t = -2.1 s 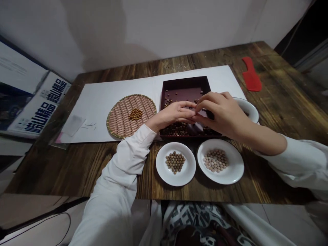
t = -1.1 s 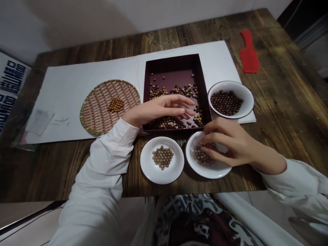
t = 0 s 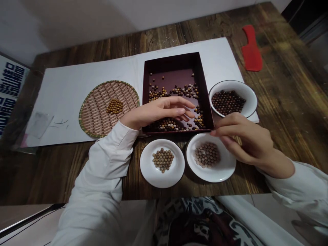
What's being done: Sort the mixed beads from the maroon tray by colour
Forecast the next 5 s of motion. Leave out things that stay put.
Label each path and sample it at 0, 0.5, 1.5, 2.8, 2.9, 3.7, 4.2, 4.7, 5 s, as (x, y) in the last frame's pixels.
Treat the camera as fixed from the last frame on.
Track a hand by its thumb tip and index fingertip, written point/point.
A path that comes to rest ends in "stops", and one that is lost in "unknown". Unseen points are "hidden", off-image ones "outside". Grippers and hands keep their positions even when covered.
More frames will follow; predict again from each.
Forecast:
left hand: (190, 112)/(196, 109) (190, 113)/(196, 110) (190, 117)/(193, 112) (185, 127)/(189, 126) (185, 128)/(189, 127) (188, 130)/(191, 129) (188, 130)/(189, 131) (185, 123)/(188, 124) (185, 122)/(186, 124)
right hand: (219, 138)/(213, 138) (224, 159)/(211, 155) unknown

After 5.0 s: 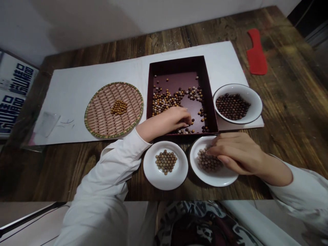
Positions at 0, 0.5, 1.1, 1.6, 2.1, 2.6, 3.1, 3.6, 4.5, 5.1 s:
pale pink bead: hidden (197, 128) (197, 136) (210, 142) (210, 153) (209, 151) hidden hidden hidden hidden
pale pink bead: hidden hidden hidden hidden hidden hidden hidden hidden (202, 134) (208, 154)
left hand: (189, 124)/(190, 126) (197, 129)/(197, 129) (196, 138)/(199, 137) (197, 137)/(202, 132) (197, 134)/(201, 129) (196, 130)/(200, 126) (192, 127)/(205, 116) (196, 128)/(211, 108) (196, 135)/(212, 114) (197, 134)/(209, 121)
right hand: (219, 158)/(210, 157) (212, 142)/(210, 142) (201, 137)/(199, 136) (216, 143)/(213, 142) (214, 152)/(212, 154) (214, 152)/(211, 151) (214, 143)/(211, 142) (206, 140)/(196, 129) (206, 135)/(204, 134) (211, 152)/(209, 153)

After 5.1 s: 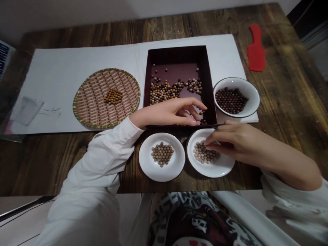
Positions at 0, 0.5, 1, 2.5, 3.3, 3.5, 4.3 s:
left hand: (197, 125)/(208, 112) (196, 125)/(208, 114) (196, 126)/(207, 115) (196, 126)/(206, 117) (197, 126)/(206, 118) (197, 126)/(206, 118) (194, 111)/(201, 110)
right hand: (208, 144)/(206, 146) (207, 145)/(205, 146) (211, 146)/(208, 151) (209, 147)/(207, 150) (210, 150)/(211, 155) (210, 150)/(211, 155) (218, 138)/(215, 140)

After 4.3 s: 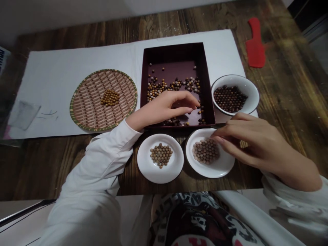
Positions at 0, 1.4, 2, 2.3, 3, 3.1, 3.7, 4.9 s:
golden yellow bead: hidden hidden (188, 111) (185, 104) (101, 90) (106, 93) hidden hidden
left hand: (191, 111)/(199, 110) (178, 109)/(180, 110) (188, 111)/(189, 112) (184, 104)/(185, 106) (100, 90)/(101, 92) (104, 93)/(105, 95) (105, 89)/(105, 89) (116, 107)/(116, 108)
right hand: (216, 139)/(214, 141) (208, 135)/(204, 135) (207, 136)/(203, 136) stops

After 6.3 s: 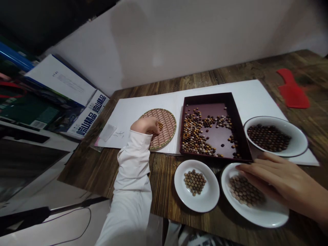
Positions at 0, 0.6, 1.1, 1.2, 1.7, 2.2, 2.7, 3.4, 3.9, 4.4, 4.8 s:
left hand: (157, 134)/(156, 134) (163, 125)/(163, 125) (163, 125)/(164, 125) (163, 125)/(164, 125) (161, 123)/(162, 122) (155, 124)/(157, 122) (150, 127)/(148, 127) (159, 131)/(156, 131) (159, 129)/(162, 130) (194, 136)/(200, 132) (262, 173)/(264, 159)
right hand: (247, 171)/(240, 170) (247, 170)/(240, 170) (247, 171)/(240, 170) (247, 171)/(241, 170) (247, 171)/(240, 170) (247, 171)/(240, 168) (247, 170)/(240, 169) (246, 171)/(240, 170) (246, 171)/(240, 170) (250, 170)/(242, 165) (256, 172)/(255, 172)

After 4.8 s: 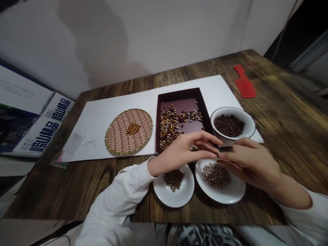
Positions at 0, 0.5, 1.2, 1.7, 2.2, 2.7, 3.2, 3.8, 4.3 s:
dark brown bead: (217, 155) (215, 154) (237, 113) (227, 111) (226, 113) hidden hidden hidden hidden
left hand: (222, 160)/(224, 147) (208, 149)/(217, 143) (188, 133)/(190, 128) (187, 134)/(189, 130) stops
right hand: (219, 159)/(219, 159) (219, 155)/(217, 154) (239, 114)/(238, 113) (229, 112)/(227, 113) (227, 113)/(226, 113) (237, 122)/(236, 122) (233, 130)/(230, 132) (234, 123)/(232, 125) (231, 112)/(231, 112)

